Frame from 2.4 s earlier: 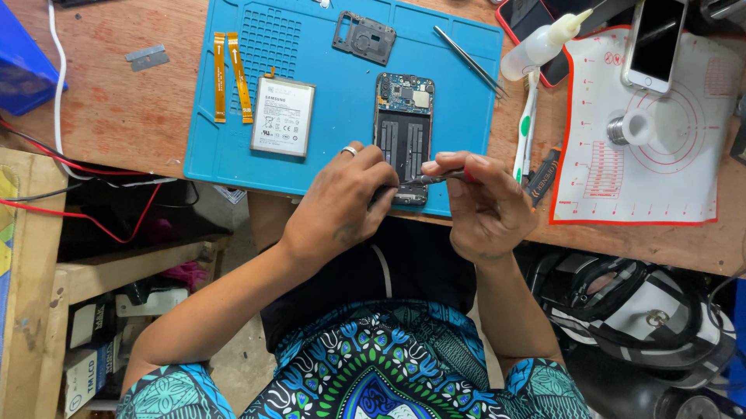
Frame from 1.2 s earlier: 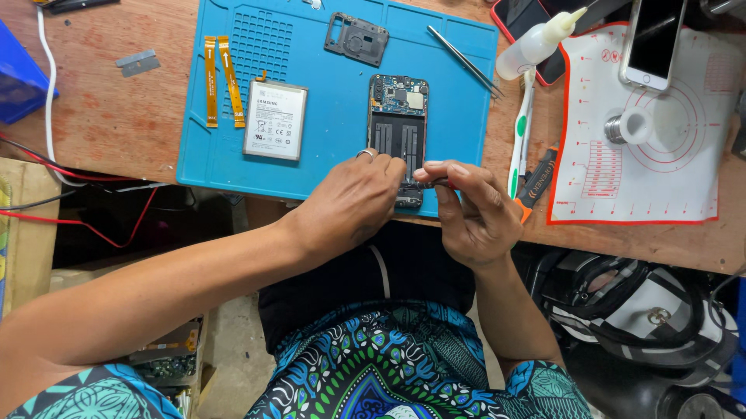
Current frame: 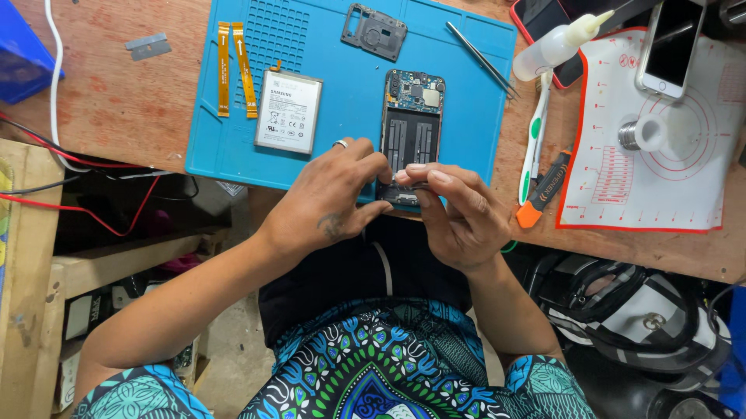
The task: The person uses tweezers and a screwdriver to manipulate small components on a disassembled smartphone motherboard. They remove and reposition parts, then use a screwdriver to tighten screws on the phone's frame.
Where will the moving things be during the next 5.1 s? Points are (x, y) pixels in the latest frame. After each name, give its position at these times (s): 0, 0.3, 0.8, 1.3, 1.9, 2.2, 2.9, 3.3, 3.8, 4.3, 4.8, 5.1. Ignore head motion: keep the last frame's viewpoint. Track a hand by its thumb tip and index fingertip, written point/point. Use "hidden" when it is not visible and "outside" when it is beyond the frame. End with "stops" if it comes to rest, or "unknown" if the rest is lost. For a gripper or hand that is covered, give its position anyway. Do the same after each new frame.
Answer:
precision screwdriver with red cap: (420, 185) (415, 183) hidden hidden (399, 181) (400, 183) (414, 174) (412, 182) (421, 176) (456, 175) (454, 189) (432, 197)
left hand: (386, 208)/(382, 179) (388, 207)/(383, 180) (387, 206)/(379, 181) (386, 206)/(378, 181) (389, 206)/(379, 182) (388, 207)/(378, 183) (379, 208)/(377, 183) (379, 199)/(378, 184) (378, 194)/(377, 185) (379, 191)/(374, 184) (380, 174)/(387, 161) (384, 212)/(389, 179)
right hand: (418, 190)/(431, 171) (415, 190)/(427, 170) (389, 190)/(412, 172) (401, 192)/(408, 165) (396, 190)/(415, 162) (398, 190)/(413, 164) (415, 187)/(427, 158) (399, 196)/(424, 160) (422, 185)/(446, 154) (463, 178)/(507, 145) (446, 195)/(481, 167) (425, 204)/(453, 176)

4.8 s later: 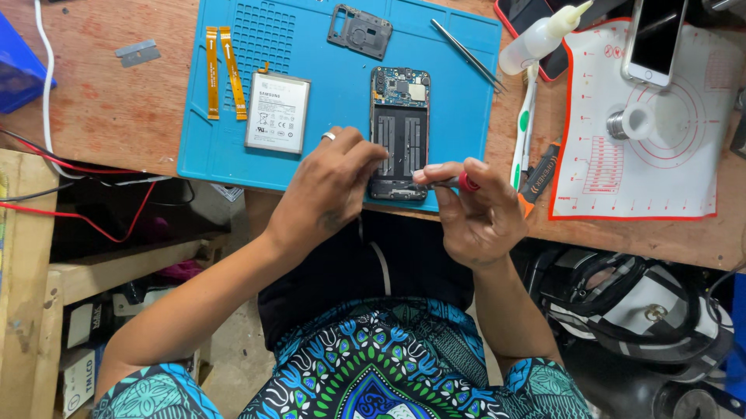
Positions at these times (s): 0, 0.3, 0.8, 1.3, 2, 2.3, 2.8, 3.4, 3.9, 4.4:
precision screwdriver with red cap: (446, 184) (425, 192) (416, 191) (402, 201) (417, 193) (408, 193) (411, 196) (415, 187) (454, 169) (461, 179)
left hand: (375, 171)/(381, 158) (380, 209)/(383, 176) (378, 206)/(384, 180) (380, 199)/(382, 180) (380, 202)/(384, 181) (380, 201)/(381, 183) (378, 204)/(380, 181) (377, 207)/(378, 189) (384, 199)/(379, 183) (396, 172)/(403, 162)
right hand: (439, 190)/(471, 161) (419, 200)/(444, 170) (411, 200)/(429, 171) (389, 208)/(405, 188) (411, 205)/(432, 180) (401, 210)/(419, 183) (403, 202)/(421, 174) (405, 196)/(427, 164) (449, 178)/(496, 142) (453, 187)/(496, 157)

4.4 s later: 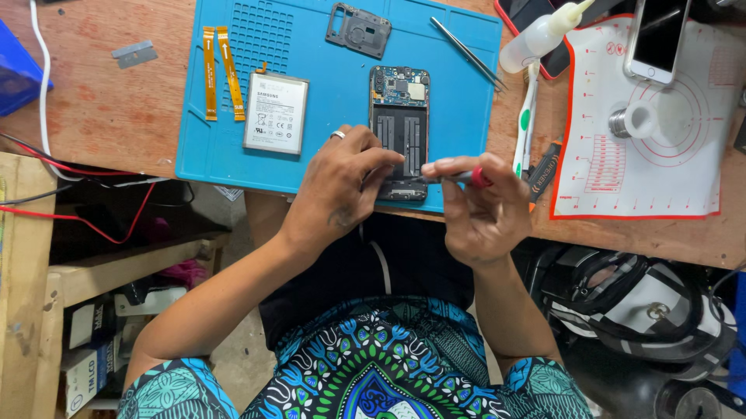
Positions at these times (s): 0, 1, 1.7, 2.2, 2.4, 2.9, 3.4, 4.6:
precision screwdriver with red cap: (455, 177) (422, 190) (416, 191) (413, 191) (413, 192) (420, 191) (438, 182) (429, 198)
left hand: (390, 171)/(397, 161) (387, 204)/(384, 178) (386, 202)/(382, 180) (386, 203)/(382, 179) (386, 201)/(382, 177) (388, 202)/(383, 177) (389, 206)/(388, 183) (378, 204)/(384, 191)
right hand: (447, 185)/(490, 154) (406, 201)/(435, 177) (405, 211)/(425, 181) (408, 206)/(424, 175) (409, 203)/(426, 173) (405, 202)/(431, 171) (430, 190)/(462, 160) (418, 202)/(441, 184)

